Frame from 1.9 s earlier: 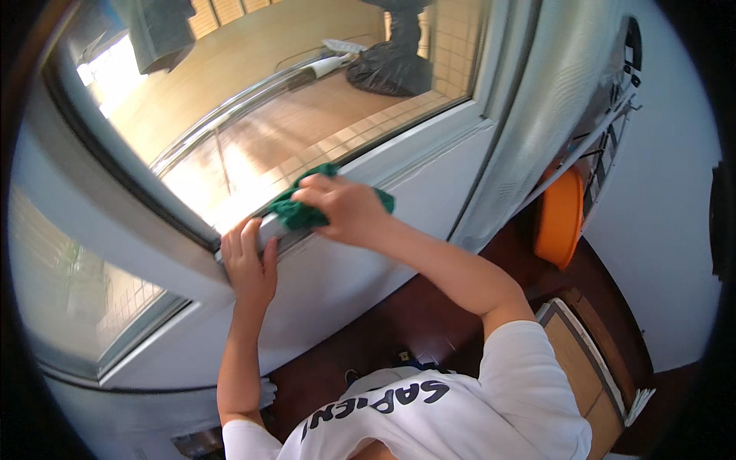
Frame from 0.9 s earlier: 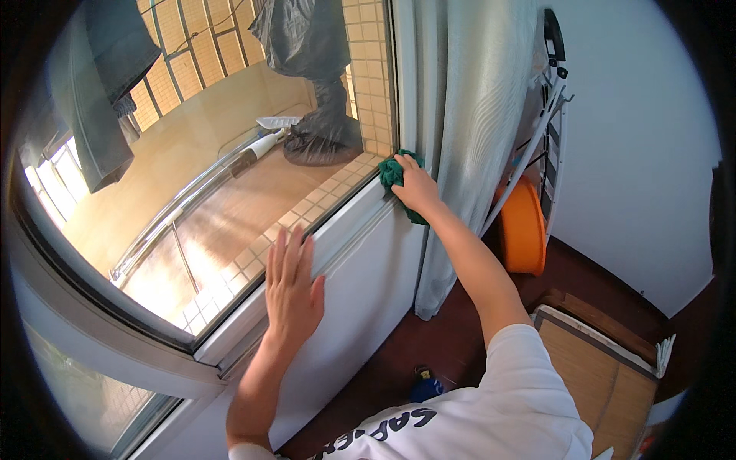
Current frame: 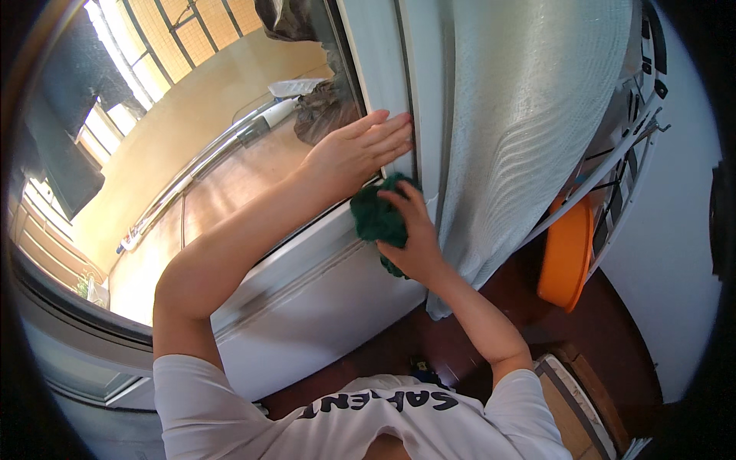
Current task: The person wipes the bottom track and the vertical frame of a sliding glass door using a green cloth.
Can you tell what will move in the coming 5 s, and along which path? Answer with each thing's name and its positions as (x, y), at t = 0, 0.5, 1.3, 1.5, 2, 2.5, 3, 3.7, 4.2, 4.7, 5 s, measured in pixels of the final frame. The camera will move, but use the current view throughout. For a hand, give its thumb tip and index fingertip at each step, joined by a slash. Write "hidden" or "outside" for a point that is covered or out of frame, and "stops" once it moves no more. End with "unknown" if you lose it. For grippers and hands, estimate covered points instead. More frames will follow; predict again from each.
green cloth: (378, 216) (370, 224) (260, 314) (236, 331) (201, 356) (197, 358) (193, 293) (211, 325) (176, 302) (202, 318) (187, 300)
white-framed sliding glass panel: (213, 138) (185, 157) (128, 262) (116, 288) (93, 341) (100, 351) stops
left hand: (374, 160)/(407, 140) (328, 196)/(366, 167) (224, 276)/(222, 257) (193, 297)/(191, 281) (151, 335)/(145, 321) (148, 341)/(140, 323) (242, 367)/(208, 331) (196, 323)/(189, 314) (169, 311)/(148, 302) (190, 339)/(184, 315) (193, 324)/(174, 322)
right hand: (379, 240)/(384, 190) (356, 227)/(377, 161) (266, 326)/(233, 259) (244, 338)/(202, 280) (202, 366)/(168, 324) (200, 361)/(174, 322) (197, 299)/(179, 259) (198, 288)/(178, 277) (235, 306)/(215, 305) (182, 279)/(180, 291) (163, 258)/(152, 263)

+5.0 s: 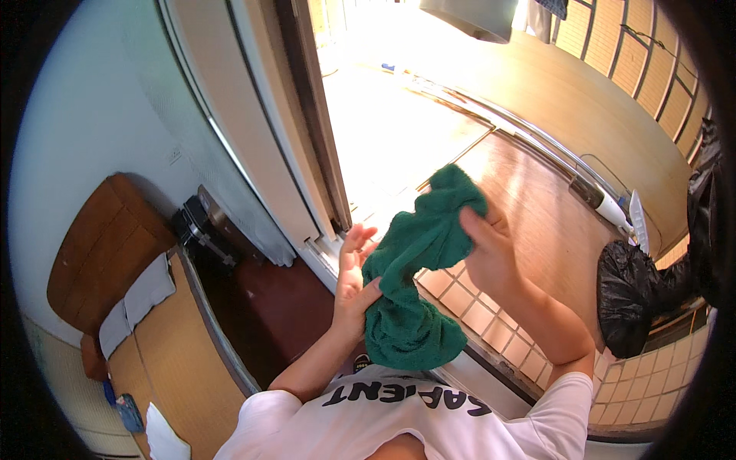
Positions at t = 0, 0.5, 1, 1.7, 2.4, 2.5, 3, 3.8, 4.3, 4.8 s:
green cloth: (414, 264) (410, 301) (403, 292) (396, 283) (399, 322) (395, 324) (379, 330) (378, 326) (376, 339) (377, 341)
left hand: (382, 277)/(365, 228) (384, 270)/(387, 248) (343, 263)/(360, 238) (345, 278)/(318, 244) (383, 335)/(377, 302) (365, 333)/(355, 301) (314, 270)/(310, 250) (315, 269)/(312, 260) (289, 270)/(299, 255) (289, 267)/(304, 248)
right hand: (461, 212)/(443, 189) (393, 267)/(389, 227) (410, 246)/(401, 238) (387, 225)/(388, 189) (338, 282)/(338, 255) (334, 279)/(337, 258) (332, 277)/(335, 270) (319, 282)/(334, 263) (321, 301)/(331, 266) (325, 302)/(316, 261)

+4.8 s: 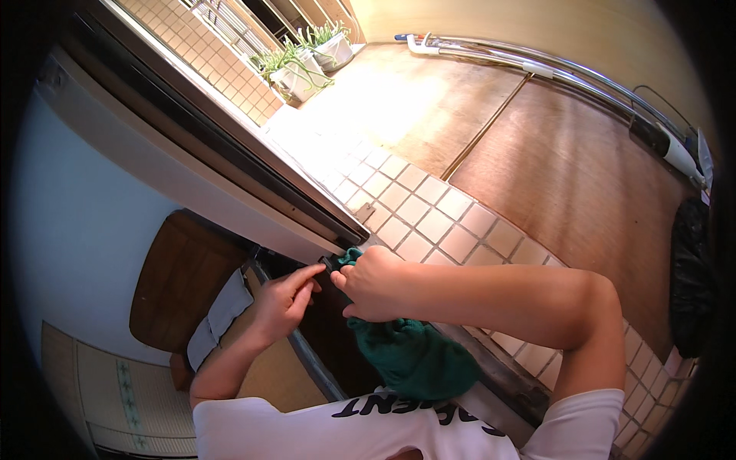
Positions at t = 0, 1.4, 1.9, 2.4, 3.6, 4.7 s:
green cloth: (407, 352) (417, 350) (416, 346) (421, 349) stops
left hand: (311, 287)/(323, 266) (342, 292)/(318, 259) (336, 310)/(324, 280) (370, 372)/(329, 313) (385, 361)/(343, 317) (397, 356)/(384, 309)

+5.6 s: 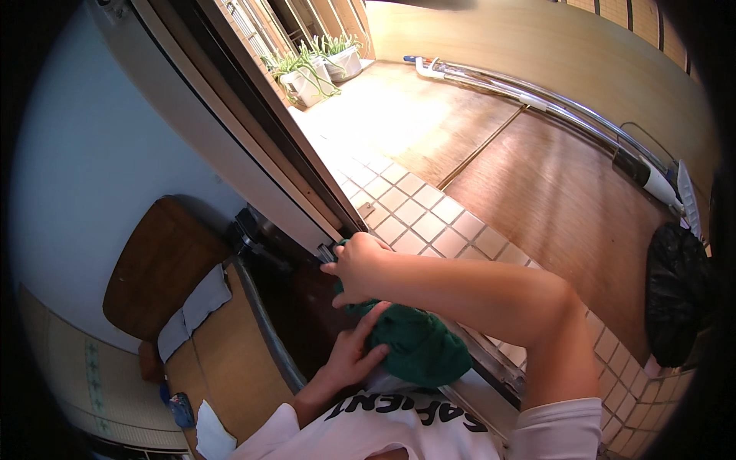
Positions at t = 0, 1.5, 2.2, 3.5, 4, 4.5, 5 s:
green cloth: (414, 336) (426, 341) (435, 341) (353, 286) (485, 375) (473, 370) (411, 327)
left hand: (388, 347)/(380, 301) (399, 365)/(388, 305) (419, 370)/(404, 307) (331, 302)/(345, 265) (424, 395)/(457, 384) (440, 390)/(476, 375) (408, 346)/(436, 333)
right hand: (339, 309)/(343, 273) (355, 316)/(343, 277) (354, 310)/(337, 264) (404, 316)/(396, 299) (503, 425)/(503, 405) (492, 421)/(492, 410) (446, 370)/(445, 360)

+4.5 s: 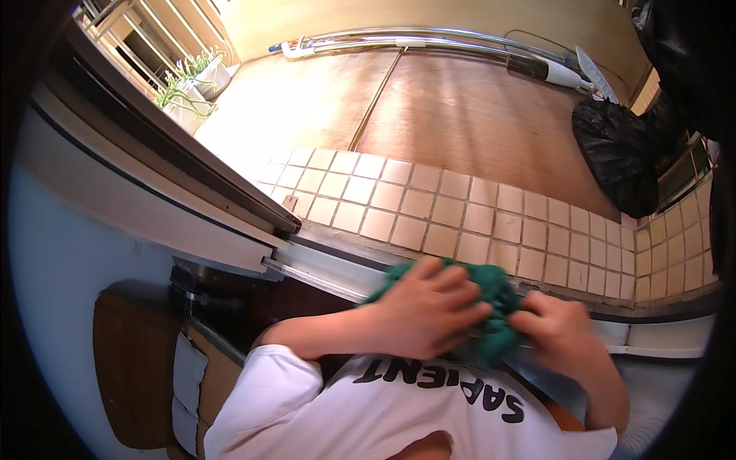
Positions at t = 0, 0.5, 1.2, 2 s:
green cloth: (477, 301) (397, 292) (415, 293) (578, 326)
left hand: (458, 336)/(485, 304) (404, 312)/(425, 285) (423, 324)/(434, 302) (510, 346)/(563, 327)
right hand: (523, 336)/(517, 326) (453, 315)/(447, 306) (458, 311)/(458, 304) (624, 335)/(623, 323)

